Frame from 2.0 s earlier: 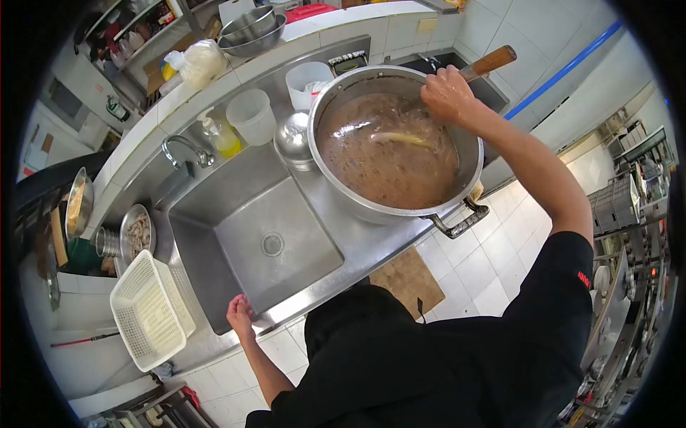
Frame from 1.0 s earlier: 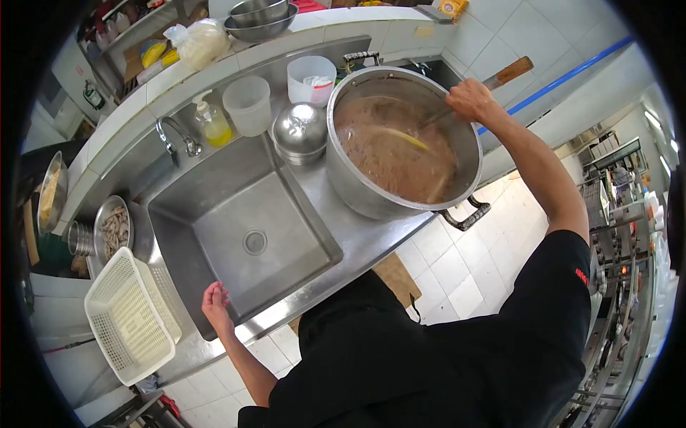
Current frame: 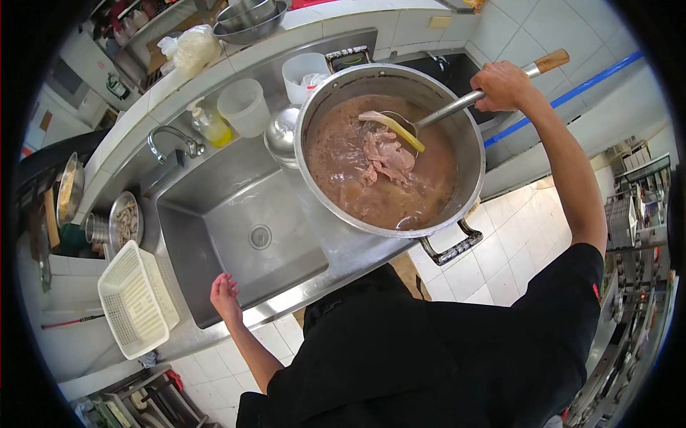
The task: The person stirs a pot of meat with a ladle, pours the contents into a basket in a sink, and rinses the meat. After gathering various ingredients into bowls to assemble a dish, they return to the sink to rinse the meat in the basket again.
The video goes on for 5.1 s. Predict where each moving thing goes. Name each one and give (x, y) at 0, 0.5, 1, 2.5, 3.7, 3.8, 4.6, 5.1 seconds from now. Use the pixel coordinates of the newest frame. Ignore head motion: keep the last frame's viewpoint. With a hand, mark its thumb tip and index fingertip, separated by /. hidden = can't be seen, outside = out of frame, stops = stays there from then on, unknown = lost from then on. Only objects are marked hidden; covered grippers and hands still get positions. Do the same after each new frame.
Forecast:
long steel ladle with wooden handle: (463, 103) (473, 107) (475, 102) (244, 238) (151, 306) (147, 307) (154, 311) (154, 311)
white plastic strainer basket: (136, 300) (136, 300) (136, 300) (263, 232) (233, 249) (235, 247) (254, 238) (254, 238)
left hand: (222, 278)/(224, 274) (222, 270)/(224, 266) (182, 331)/(184, 326) (226, 246)/(223, 239) (243, 295)/(245, 284) (245, 294)/(246, 284) (245, 258)/(248, 255) (240, 277)/(242, 278)
right hand: (484, 99)/(490, 93) (498, 108)/(499, 98) (519, 128)/(518, 116) (273, 257)/(267, 248) (159, 319)/(158, 311) (161, 326)/(155, 313) (409, 283)/(418, 276) (432, 238)/(435, 258)

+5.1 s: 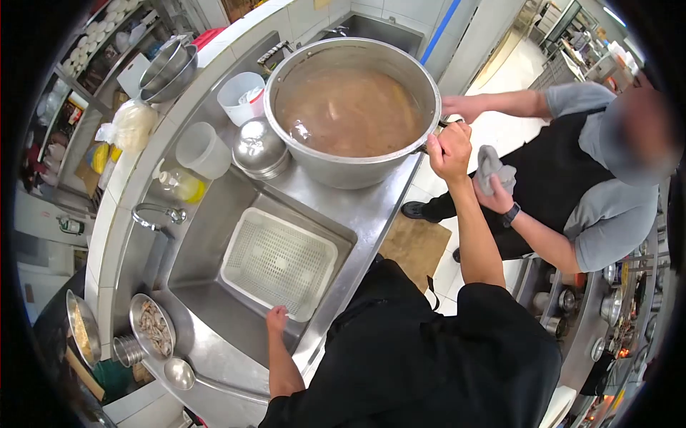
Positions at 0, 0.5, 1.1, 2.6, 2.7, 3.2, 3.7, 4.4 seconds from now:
long steel ladle with wooden handle: (232, 389) (232, 389) (232, 389) outside outside outside outside outside
left hand: (283, 307)/(285, 307) (282, 313)/(284, 313) (227, 390)/(223, 390) outside outside outside outside outside
right hand: (430, 136)/(442, 150) (462, 125)/(463, 127) (375, 328)/(371, 321) outside outside outside outside outside

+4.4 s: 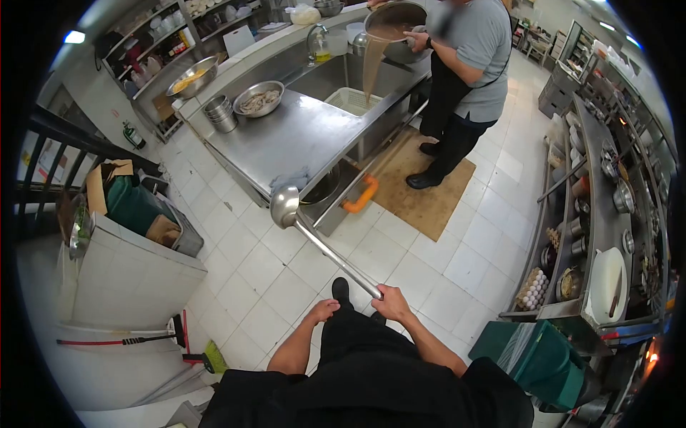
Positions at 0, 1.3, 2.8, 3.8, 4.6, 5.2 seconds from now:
long steel ladle with wooden handle: (334, 257) (334, 245) (333, 245) (334, 244) (319, 268) (315, 331)
left hand: (340, 305)/(338, 303) (338, 320)/(335, 316) (337, 319)/(334, 316) (338, 317)/(335, 314) (333, 356)/(330, 351) (331, 403)/(334, 402)
right hand: (375, 301)/(380, 297) (366, 293)/(370, 291) (366, 292)/(371, 290) (368, 290)/(372, 286) (351, 318)/(353, 315) (346, 381)/(349, 380)

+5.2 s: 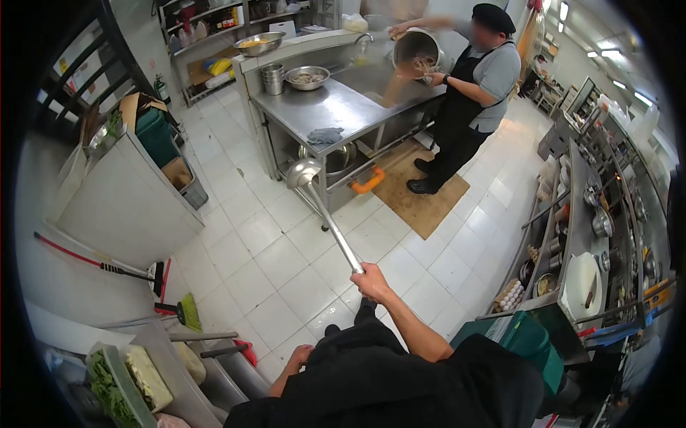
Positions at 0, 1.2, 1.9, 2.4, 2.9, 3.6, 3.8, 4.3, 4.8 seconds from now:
long steel ladle with wooden handle: (334, 230) (339, 296) (370, 238) (366, 247) (380, 243) (407, 207) (416, 183) (403, 71) (408, 75)
left hand: (315, 347)/(317, 349) (313, 342)/(313, 341) (312, 316)/(312, 316) (329, 285)/(326, 285) (326, 287)/(321, 286) (313, 260)/(311, 262) (304, 257)/(304, 261) (298, 197)/(296, 201) (322, 226)/(323, 230)
right hand: (355, 278)/(357, 279) (357, 323)/(363, 319) (384, 265)/(387, 266) (386, 270)/(387, 270) (399, 263)/(401, 262) (424, 229)/(428, 235) (428, 211)/(433, 217) (403, 85)/(402, 84) (406, 79)/(404, 81)

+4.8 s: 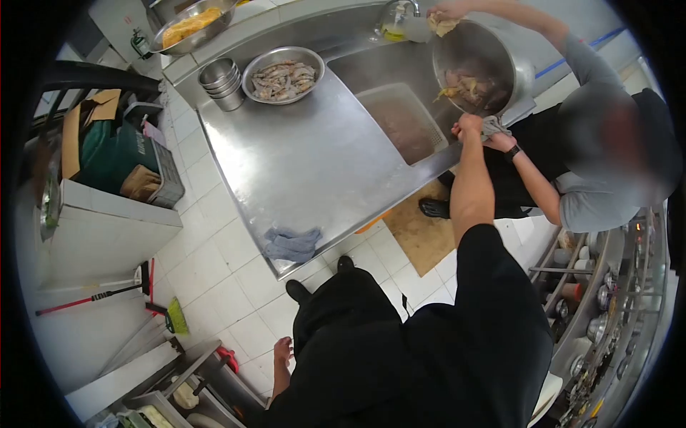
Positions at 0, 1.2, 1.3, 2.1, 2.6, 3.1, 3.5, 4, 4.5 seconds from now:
long steel ladle with wooden handle: (469, 109) (458, 103) (469, 100) (472, 109) (445, 126) (490, 109) (464, 103) (442, 128) (474, 127)
left hand: (290, 338)/(291, 336) (284, 319)/(286, 319) (271, 312)/(272, 309) (260, 310)/(260, 306) (265, 314)/(266, 311) (258, 314)/(259, 311) (276, 318)/(277, 314) (283, 321)/(285, 319) (270, 314)/(271, 309)
right hand: (463, 116)/(460, 117) (453, 115)/(454, 119) (464, 109)/(464, 112) (466, 120)/(466, 124) (436, 137)/(438, 136) (478, 117)/(474, 121) (461, 113)/(457, 115) (441, 147)/(445, 142) (461, 137)/(461, 139)

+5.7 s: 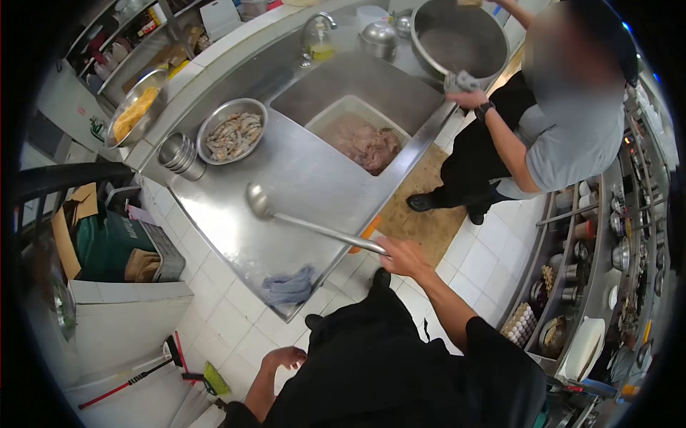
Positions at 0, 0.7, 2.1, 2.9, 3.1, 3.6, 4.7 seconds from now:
long steel ladle with wooden handle: (322, 230) (278, 243) (272, 235) stops
white plastic strainer basket: (359, 135) (359, 135) (363, 127) (361, 117) (364, 104) (361, 105) (356, 124)
left hand: (304, 358)/(308, 358) (356, 249)/(358, 251) (355, 156)/(358, 163) (349, 143)/(349, 153) (347, 132)/(349, 144) (347, 132)/(350, 144) (350, 150)/(353, 160)
right hand: (386, 255)/(378, 241) (351, 242)/(345, 238) (398, 123)/(397, 127) (395, 101)/(395, 102) (399, 88)/(402, 91) (398, 93)/(403, 95) (315, 70)/(305, 60)

